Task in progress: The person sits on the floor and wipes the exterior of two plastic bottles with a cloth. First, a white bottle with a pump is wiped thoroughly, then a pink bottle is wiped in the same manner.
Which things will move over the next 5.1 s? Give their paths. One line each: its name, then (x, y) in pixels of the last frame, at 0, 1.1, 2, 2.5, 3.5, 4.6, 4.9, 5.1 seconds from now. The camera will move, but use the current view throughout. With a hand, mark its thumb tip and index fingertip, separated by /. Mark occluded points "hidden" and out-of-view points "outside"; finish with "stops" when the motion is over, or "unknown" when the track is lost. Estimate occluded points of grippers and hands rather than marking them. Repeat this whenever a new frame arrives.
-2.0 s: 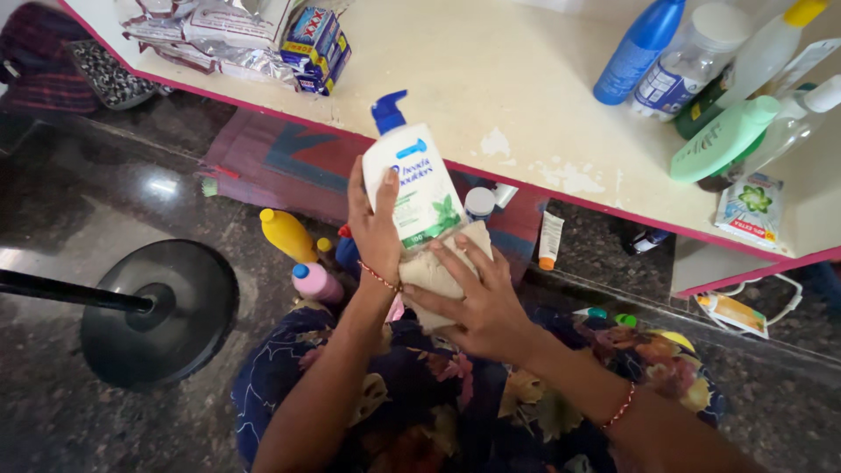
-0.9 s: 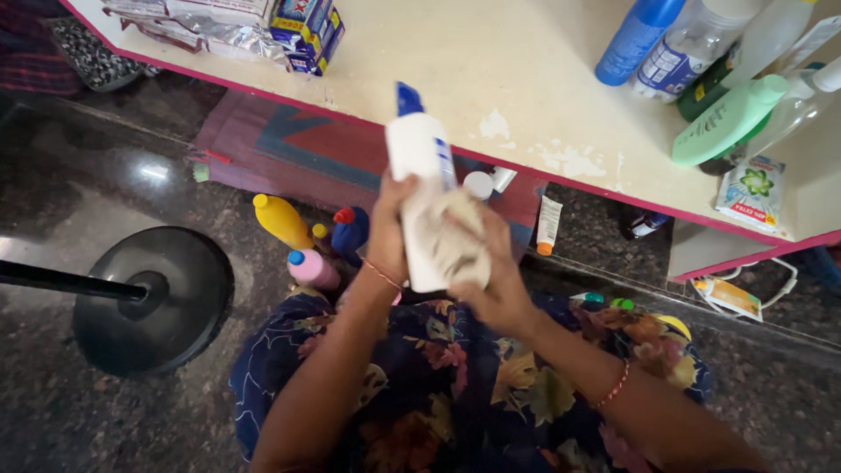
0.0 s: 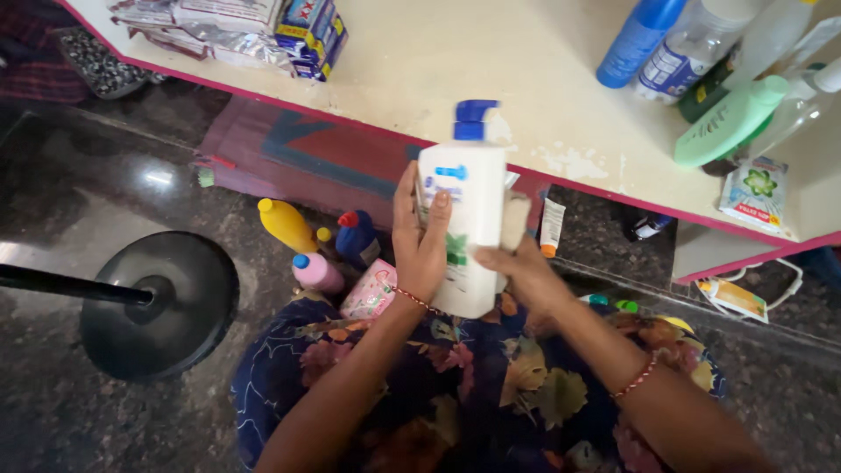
white pump shampoo bottle: (465, 221) (483, 198) outside outside (596, 56) stops
beige cloth: (514, 230) (550, 213) (632, 212) (638, 219) (582, 216) (536, 212) (524, 211) (529, 206)
left hand: (443, 193)/(414, 161) (484, 216)/(426, 155) (599, 47)/outside (626, 43)/outside (504, 143)/(503, 120) outside outside outside
right hand: (475, 252)/(476, 220) (565, 199)/(549, 187) (652, 196)/(626, 187) (657, 204)/(631, 195) (597, 201)/(587, 190) (527, 177)/(520, 181) (509, 180)/(504, 188) (515, 183)/(509, 192)

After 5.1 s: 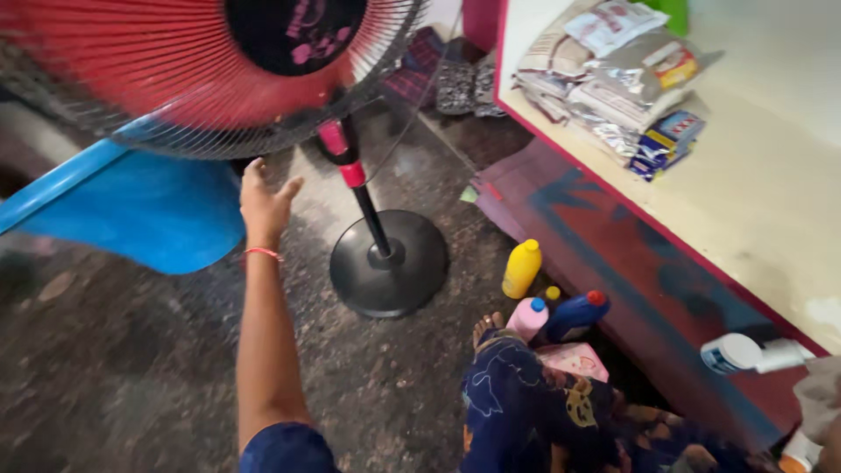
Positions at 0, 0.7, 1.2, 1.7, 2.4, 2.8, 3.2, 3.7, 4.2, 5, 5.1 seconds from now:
beige cloth: (823, 401) (800, 382) (787, 390) (806, 393) (839, 399) outside outside outside outside outside outside
pink bottle with blue cap: (527, 318) (527, 318) (527, 318) (527, 318) (527, 318) (527, 318) (551, 329) outside outside outside outside
red and black pedestal fan: (352, 172) (340, 164) (356, 176) (367, 170) (401, 184) stops
left hand: (300, 179)/(261, 159) (332, 114)/(271, 106) (334, 137)/(320, 123) (343, 151)/(295, 123) (470, 255)/(464, 252) (508, 319)/(527, 307) (551, 315)/(555, 302) outside outside outside outside
right hand: (818, 367)/(797, 369) (809, 378)/(785, 378) (791, 384)/(776, 378) (803, 389)/(829, 379) (828, 398)/outside outside outside outside outside outside (825, 430)/outside

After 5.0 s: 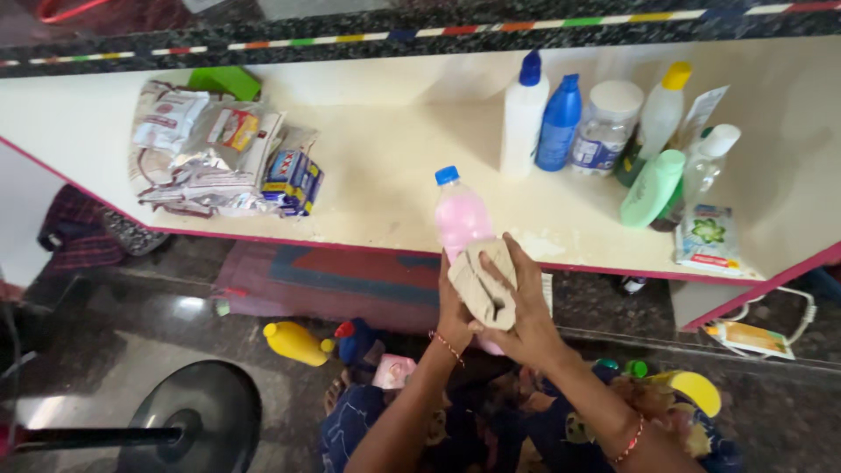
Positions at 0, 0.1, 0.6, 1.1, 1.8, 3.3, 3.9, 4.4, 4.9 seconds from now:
beige cloth: (484, 281) (480, 296) (454, 311) (503, 287) (487, 301) (418, 337) (452, 312) (405, 395) (453, 328)
pink bottle with blue cap: (467, 243) (469, 259) (432, 265) (456, 290) (429, 297) (398, 293) (405, 324) (353, 308) (408, 330)
left hand: (476, 263)/(465, 240) (469, 276)/(466, 254) (419, 263)/(433, 261) (437, 279)/(447, 264) (401, 291)/(427, 286) (375, 283)/(397, 278) (374, 293)/(386, 279) (342, 290)/(334, 269) (400, 296)/(389, 276)
right hand: (476, 321)/(497, 255) (464, 326)/(481, 268) (445, 348)/(451, 296) (474, 305)/(470, 287) (469, 320)/(466, 295) (409, 379)/(418, 308) (430, 359)/(434, 313) (405, 426)/(397, 367) (425, 367)/(432, 313)

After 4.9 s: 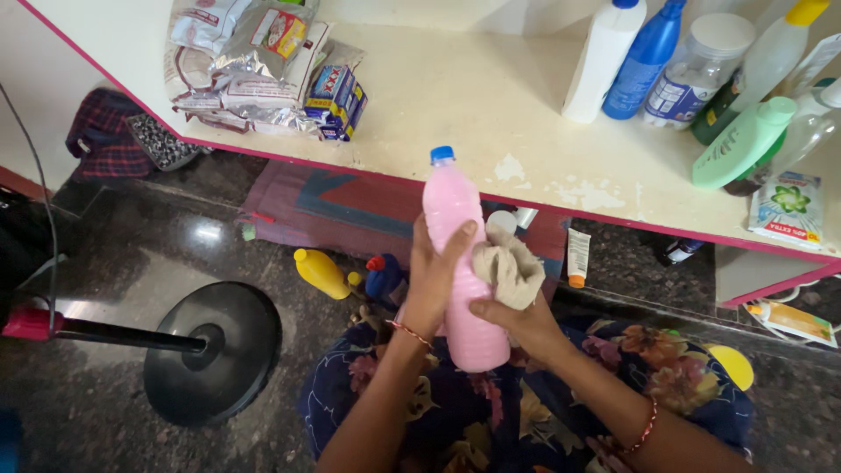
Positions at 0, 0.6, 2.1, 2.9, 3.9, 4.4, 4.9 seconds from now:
beige cloth: (509, 268) (506, 261) (499, 264) (517, 278) (488, 278) (482, 310) (597, 195)
pink bottle with blue cap: (464, 263) (476, 267) (481, 271) (452, 227) (462, 236) (436, 228) (525, 280)
left hand: (466, 224)/(449, 205) (472, 235)/(473, 209) (469, 238)/(471, 212) (459, 221)/(430, 185) (437, 231)/(477, 228) (421, 228)/(429, 207) (519, 275)/(518, 238)
right hand: (477, 302)/(487, 251) (474, 286)/(500, 225) (478, 292)/(490, 233) (481, 315)/(487, 291) (474, 314)/(474, 256) (466, 344)/(477, 284) (578, 224)/(555, 212)

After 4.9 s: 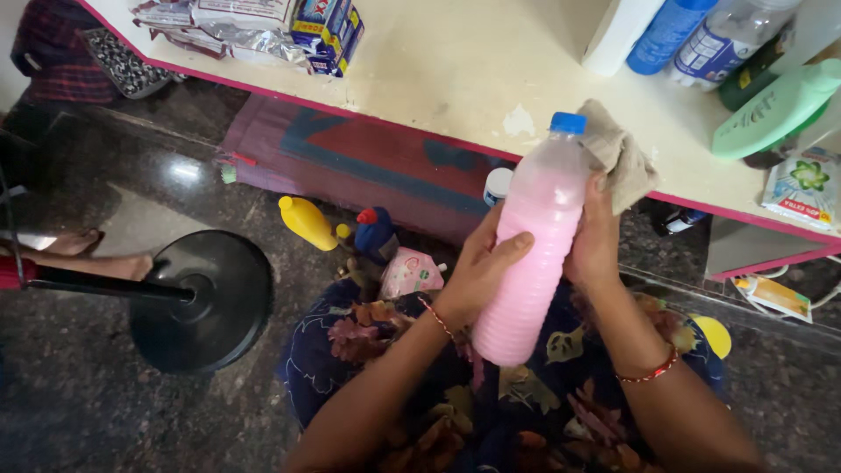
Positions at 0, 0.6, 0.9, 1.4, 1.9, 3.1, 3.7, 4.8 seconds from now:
beige cloth: (618, 155) (543, 252) (556, 233) (638, 171) (480, 292) (528, 242) (515, 246) (609, 174)
pink bottle with blue cap: (532, 243) (468, 191) (483, 167) (541, 233) (445, 182) (478, 192) (490, 215) (523, 253)
left hand: (528, 237)/(529, 198) (411, 167)/(479, 160) (500, 182)/(472, 140) (547, 236)/(540, 193) (440, 181)/(446, 174) (489, 182)/(477, 165) (479, 198)/(483, 186) (536, 229)/(534, 205)
right hand: (594, 186)/(568, 171) (517, 283)/(499, 258) (499, 274)/(510, 223) (602, 193)/(586, 176) (467, 323)/(473, 269) (490, 283)/(511, 213) (492, 269)/(526, 215) (585, 199)/(571, 182)

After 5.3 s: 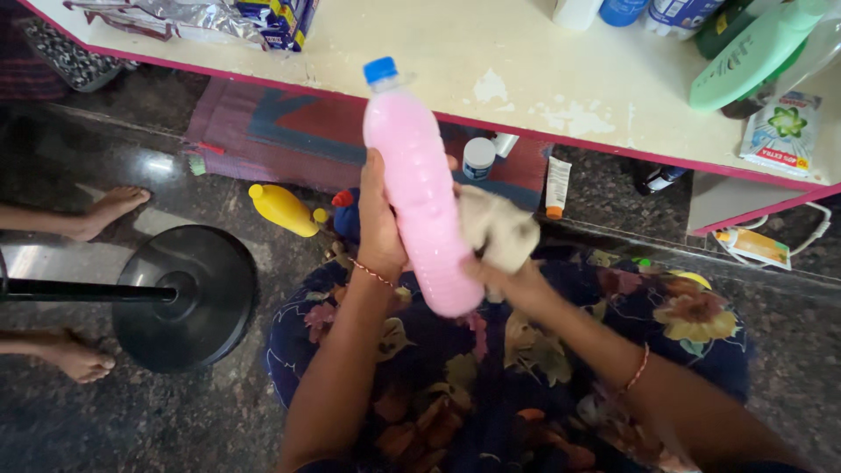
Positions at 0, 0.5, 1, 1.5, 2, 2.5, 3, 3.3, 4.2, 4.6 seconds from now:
beige cloth: (498, 230) (518, 200) (554, 179) (506, 231) (493, 217) (532, 219) (603, 150) (475, 267) (516, 237) (512, 219)
pink bottle with blue cap: (422, 193) (459, 196) (489, 246) (425, 193) (452, 172) (493, 197) (509, 240) (466, 183) (434, 187) (452, 192)
left hand: (370, 154)/(434, 153) (476, 180)/(434, 135) (500, 205)/(491, 163) (372, 147)/(427, 128) (468, 170)/(437, 130) (497, 185)/(496, 160) (507, 210)/(517, 182) (436, 162)/(465, 156) (370, 155)/(443, 140) (457, 165)/(445, 146)
right hand: (465, 260)/(464, 210) (479, 221)/(481, 192) (510, 188)/(530, 153) (474, 278)/(473, 233) (458, 256)/(473, 200) (502, 242)/(524, 198) (547, 176)/(556, 153) (450, 296)/(472, 239) (484, 264)/(475, 235) (476, 261)/(479, 219)

